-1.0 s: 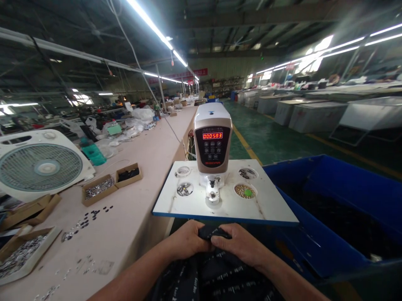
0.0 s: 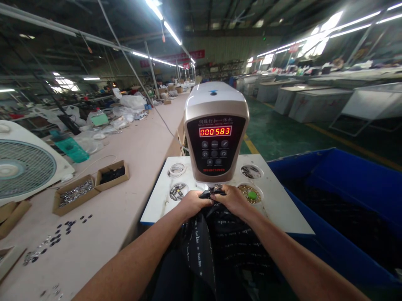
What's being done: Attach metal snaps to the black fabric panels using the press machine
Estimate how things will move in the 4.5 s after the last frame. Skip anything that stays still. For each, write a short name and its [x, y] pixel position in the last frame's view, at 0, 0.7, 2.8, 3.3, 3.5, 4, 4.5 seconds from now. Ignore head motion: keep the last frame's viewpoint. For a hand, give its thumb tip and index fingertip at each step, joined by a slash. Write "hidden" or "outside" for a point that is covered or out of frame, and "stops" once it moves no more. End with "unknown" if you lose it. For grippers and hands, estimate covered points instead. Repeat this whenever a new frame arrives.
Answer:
black fabric panel with white lettering: [217, 238] [216, 236] outside hidden hidden hidden hidden
right hand: [212, 195]/[213, 196] [212, 192]/[212, 192] [395, 253]/[381, 249] unknown

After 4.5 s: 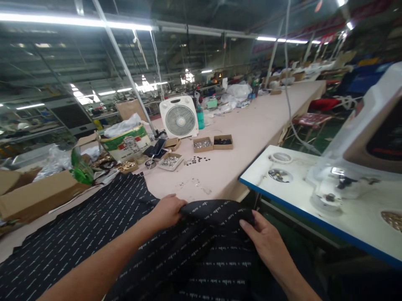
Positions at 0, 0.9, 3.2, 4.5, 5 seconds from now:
black fabric panel with white lettering: [195, 249] [211, 268] [222, 232] outside [237, 294]
small metal snap: hidden hidden [209, 180] [242, 275] hidden
left hand: [181, 213]/[188, 207] [206, 230]/[211, 234] [215, 248]/[211, 243] [235, 282]/[240, 281] [229, 273]/[236, 277]
right hand: [243, 217]/[241, 207] [217, 226]/[219, 233] [209, 177]/[211, 180] [246, 278]/[240, 262] [250, 294]/[240, 262]

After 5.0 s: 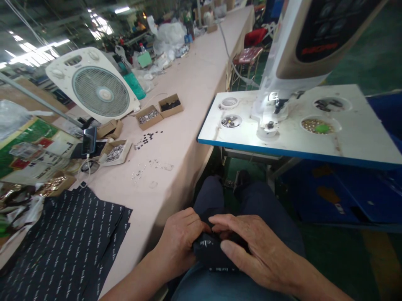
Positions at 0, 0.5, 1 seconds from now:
black fabric panel with white lettering: [212, 253] [209, 235] [211, 242]
left hand: [204, 236]/[210, 237] [206, 240]/[203, 237] [213, 244]/[210, 238]
right hand: [222, 249]/[209, 224] [221, 237]/[201, 219] [213, 230]/[206, 215]

